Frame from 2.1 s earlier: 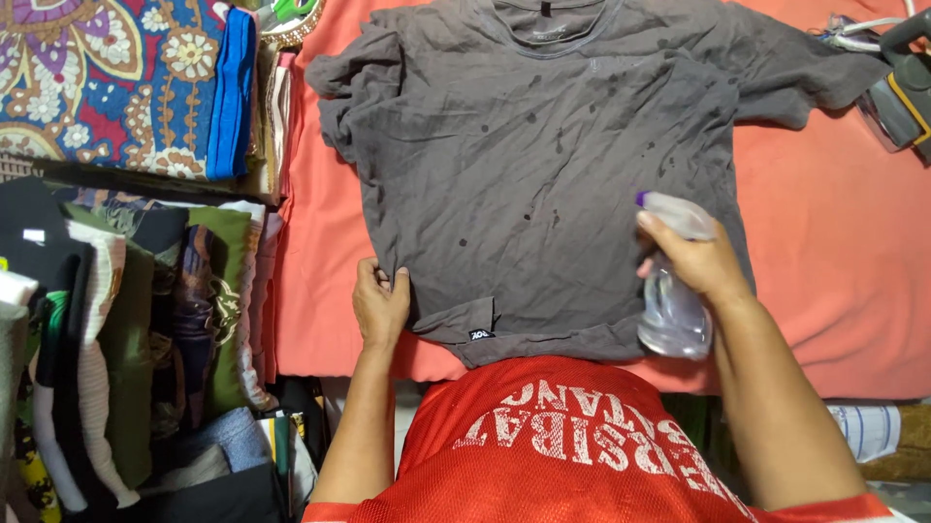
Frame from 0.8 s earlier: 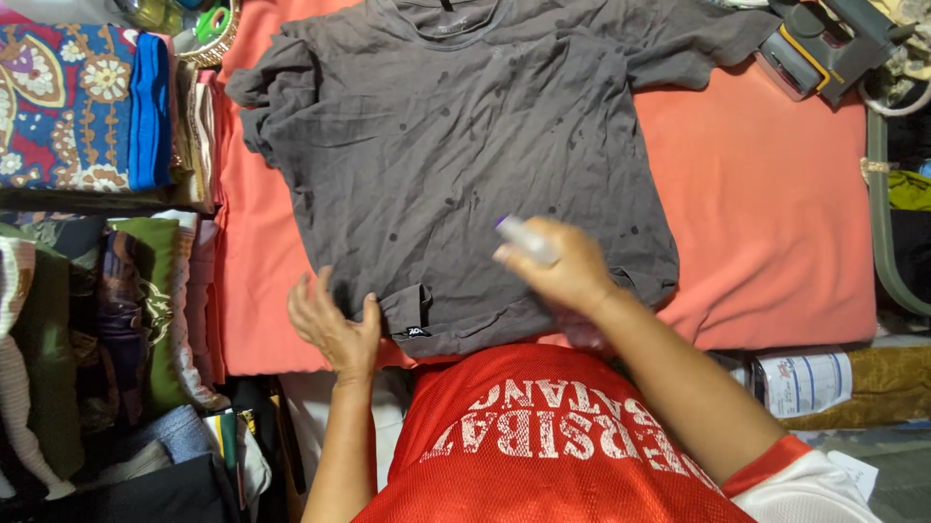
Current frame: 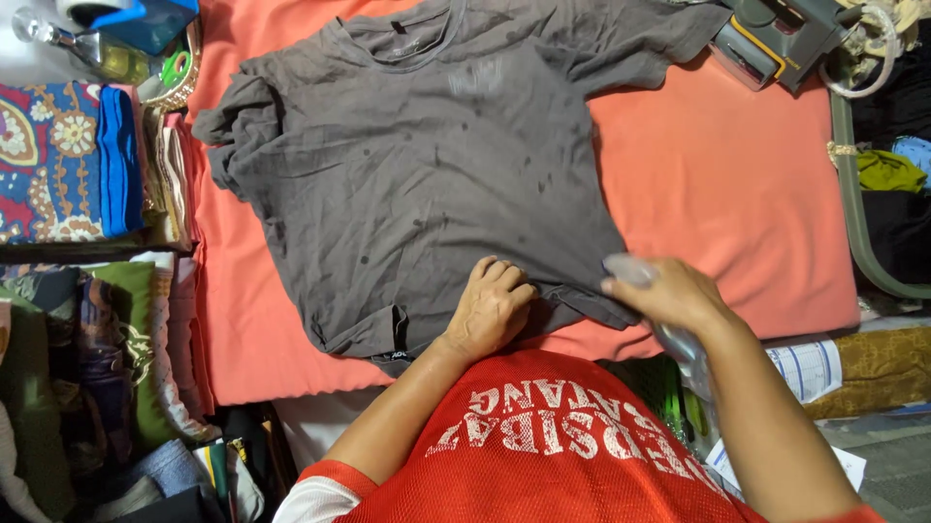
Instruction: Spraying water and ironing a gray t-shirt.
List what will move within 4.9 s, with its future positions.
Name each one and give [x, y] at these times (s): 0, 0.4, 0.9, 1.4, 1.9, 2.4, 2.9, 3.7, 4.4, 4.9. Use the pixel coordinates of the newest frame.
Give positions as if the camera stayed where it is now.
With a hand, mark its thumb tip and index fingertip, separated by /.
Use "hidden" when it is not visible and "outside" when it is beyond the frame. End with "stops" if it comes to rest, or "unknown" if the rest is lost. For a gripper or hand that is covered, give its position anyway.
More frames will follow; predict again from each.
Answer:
clear spray bottle with purple nozzle: [669, 320] [692, 302] [656, 140] [584, 99] [457, 151] [328, 160] [284, 172] [389, 114] [385, 248] [421, 264]
left hand: [524, 312]/[532, 294] [537, 333]/[543, 316] [556, 329]/[546, 318] [549, 329]/[543, 315] [325, 246]/[273, 225] [343, 290]/[337, 275] [347, 294]/[334, 299] [215, 186]/[211, 181] [282, 325]/[274, 329] [310, 331]/[280, 329]
right hand: [607, 288]/[616, 263] [639, 253]/[648, 231] [614, 74]/[628, 77] [532, 34]/[549, 53] [389, 133]/[394, 110] [259, 145]/[275, 122] [219, 171]/[226, 150] [331, 109]/[340, 98] [317, 258]/[325, 239] [357, 261]/[363, 240]

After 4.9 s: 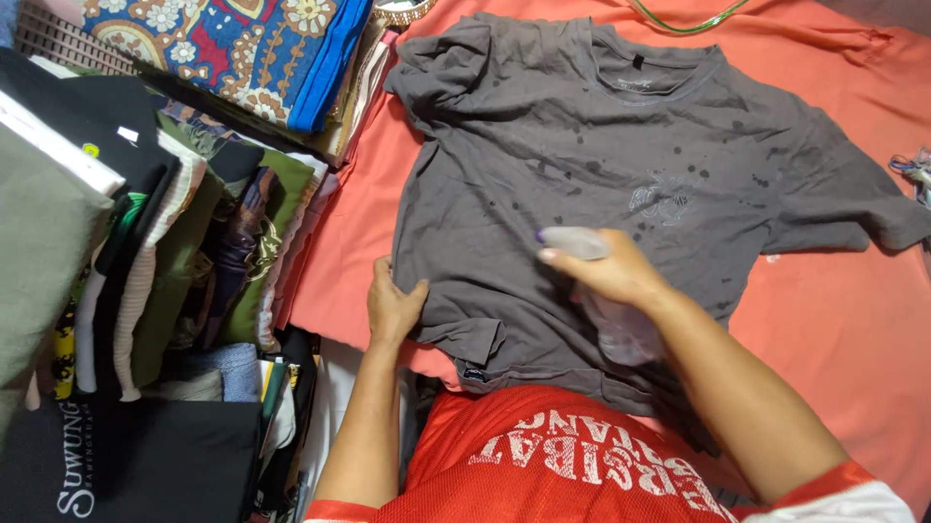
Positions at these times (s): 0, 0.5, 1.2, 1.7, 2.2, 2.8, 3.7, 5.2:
gray t-shirt: [589, 211] [610, 198] [617, 199] [593, 219] [609, 222] [575, 205] stops
clear spray bottle with purple nozzle: [608, 298] [571, 216] [386, 150] [401, 132] stops
gray clothes iron with white cord: outside outside outside outside outside outside outside [804, 353]
left hand: [422, 279]/[395, 261] [456, 285]/[450, 255] [484, 280]/[461, 242] [474, 297]/[471, 272] [695, 413]/[727, 364] [675, 387]/[684, 378] [730, 332]/[772, 314] [738, 309]/[773, 286]
right hand: [547, 259]/[545, 237] [526, 188]/[556, 177] [360, 148]/[397, 93] [647, 232]/[672, 208] [737, 313]/[778, 297] [855, 272]/[861, 273] [923, 270]/outside [838, 325]/[886, 336]

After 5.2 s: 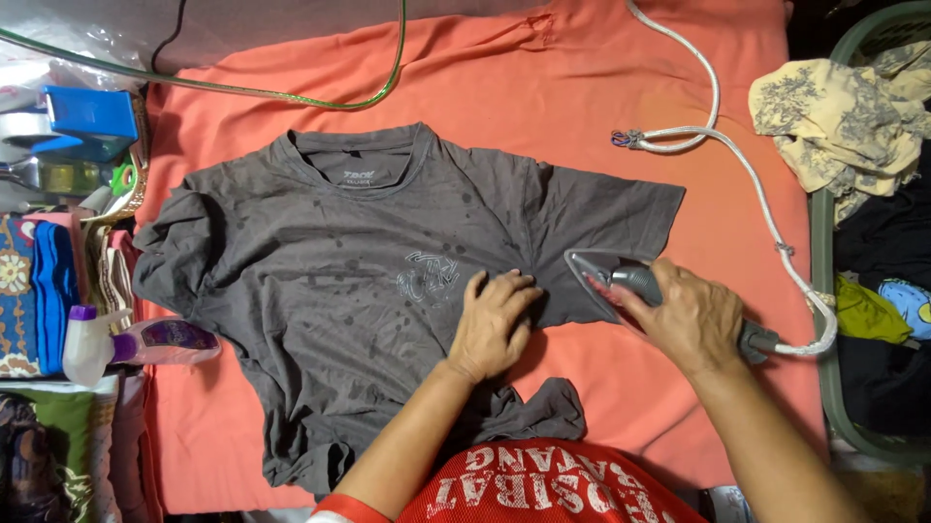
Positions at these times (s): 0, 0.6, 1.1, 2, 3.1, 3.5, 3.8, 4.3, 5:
gray t-shirt: [378, 283] [408, 289] [393, 289] [383, 292] [391, 298] [401, 301] [405, 294] [397, 292] [390, 293]
gray clothes iron with white cord: [655, 298] [656, 245] [622, 216] [635, 279] [579, 263] [568, 248] [565, 242] [533, 189] [472, 186]
left hand: [524, 325]/[538, 290] [448, 145]/[435, 138] [434, 167]/[394, 145] [514, 340]/[516, 326] [443, 327]/[439, 317] [384, 196]/[379, 186] [404, 180]/[388, 167] [383, 160]/[383, 153] [359, 148]/[346, 151]
right hand: [615, 291]/[659, 279] [611, 228]/[660, 222] [570, 200]/[615, 185] [582, 273]/[636, 263] [525, 263]/[568, 247] [517, 239]/[560, 224] [515, 228]/[555, 208] [476, 177]/[515, 161] [415, 184]/[447, 158]

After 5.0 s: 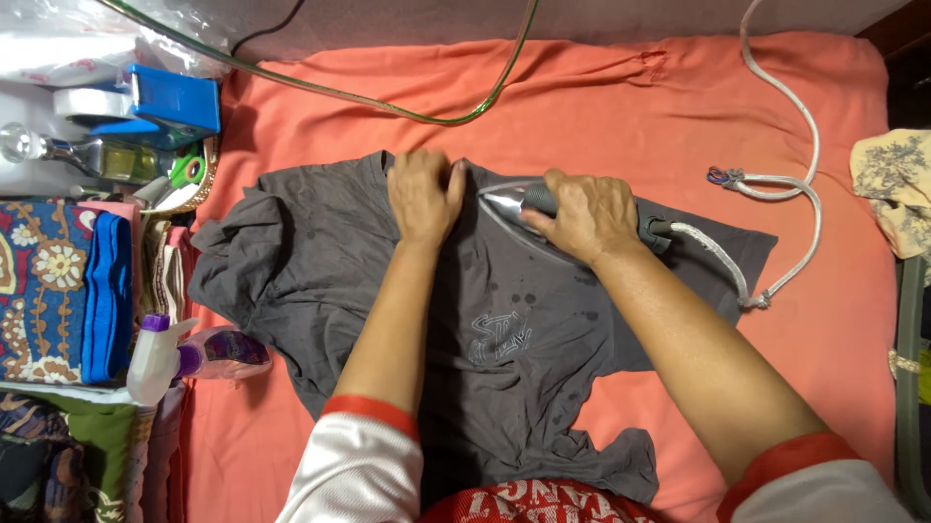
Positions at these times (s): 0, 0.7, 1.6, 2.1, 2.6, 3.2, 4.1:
gray t-shirt: [444, 312] [448, 316] [453, 331] [451, 321] [462, 325] [455, 328] [456, 344]
gray clothes iron with white cord: [567, 221] [567, 226] [595, 313] [620, 271] [727, 331] [753, 410] [656, 343]
left hand: [461, 165]/[444, 166] [432, 281]/[427, 263] [461, 367]/[463, 347] [471, 407]/[477, 389] [606, 425]/[599, 416] [604, 442]/[606, 436] [513, 436]/[514, 421]
right hand: [524, 217]/[562, 193] [525, 226]/[561, 203] [546, 327]/[582, 297] [577, 277]/[617, 250] [676, 314]/[723, 303] [702, 415]/[741, 389] [600, 352]/[635, 324]

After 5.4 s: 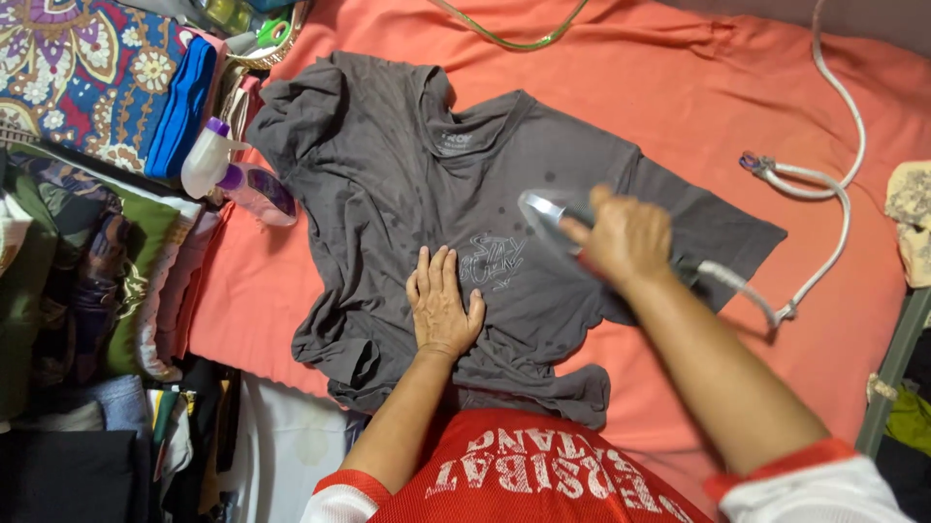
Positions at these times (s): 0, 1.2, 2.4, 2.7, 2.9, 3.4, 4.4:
gray t-shirt: [458, 247] [458, 247] [476, 225] [489, 220] [489, 220] [497, 217] [511, 221]
gray clothes iron with white cord: [607, 240] [737, 271] [708, 221] [755, 260] [788, 266] [816, 305] [814, 281]
left hand: [476, 292]/[449, 251] [592, 179]/[609, 148] [600, 129]/[602, 122] [628, 136]/[634, 128] [662, 160]/[652, 141] [737, 188]/[742, 185] [684, 157]/[688, 132]
right hand: [561, 224]/[602, 210] [695, 248]/[745, 246] [674, 197]/[717, 201] [723, 234]/[773, 243] [759, 240]/[808, 254] [781, 278]/[828, 285] [770, 260]/[818, 257]

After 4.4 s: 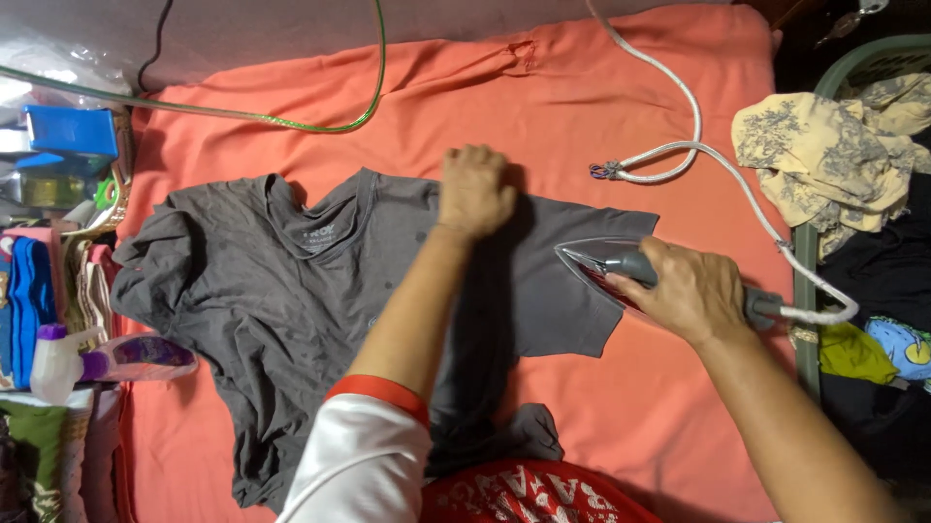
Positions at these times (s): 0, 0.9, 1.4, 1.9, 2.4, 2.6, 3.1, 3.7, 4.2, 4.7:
gray t-shirt: [364, 323] [353, 339] [355, 337] [352, 345] [345, 341] [347, 338] [320, 360] [301, 360] [316, 354] [316, 354]
gray clothes iron with white cord: [655, 280] [478, 249] [425, 234] [408, 256] [417, 276] [405, 319] [369, 293] [448, 299] [551, 338] [545, 358]
left hand: [507, 191]/[500, 166] [308, 211]/[278, 201] [317, 197]/[327, 153] [266, 241]/[242, 239] [244, 387]/[178, 402] [229, 400]/[178, 412] [225, 426]/[192, 406] [439, 416]/[430, 411] [440, 400]/[401, 341] [448, 404]/[394, 341]
right hand: [609, 275]/[651, 253] [430, 250]/[466, 228] [380, 242]/[411, 216] [365, 263]/[393, 232] [371, 279]/[407, 252] [365, 325]/[396, 294] [330, 311]/[352, 273] [406, 293]/[442, 267] [512, 339]/[556, 319] [509, 376]/[538, 341]

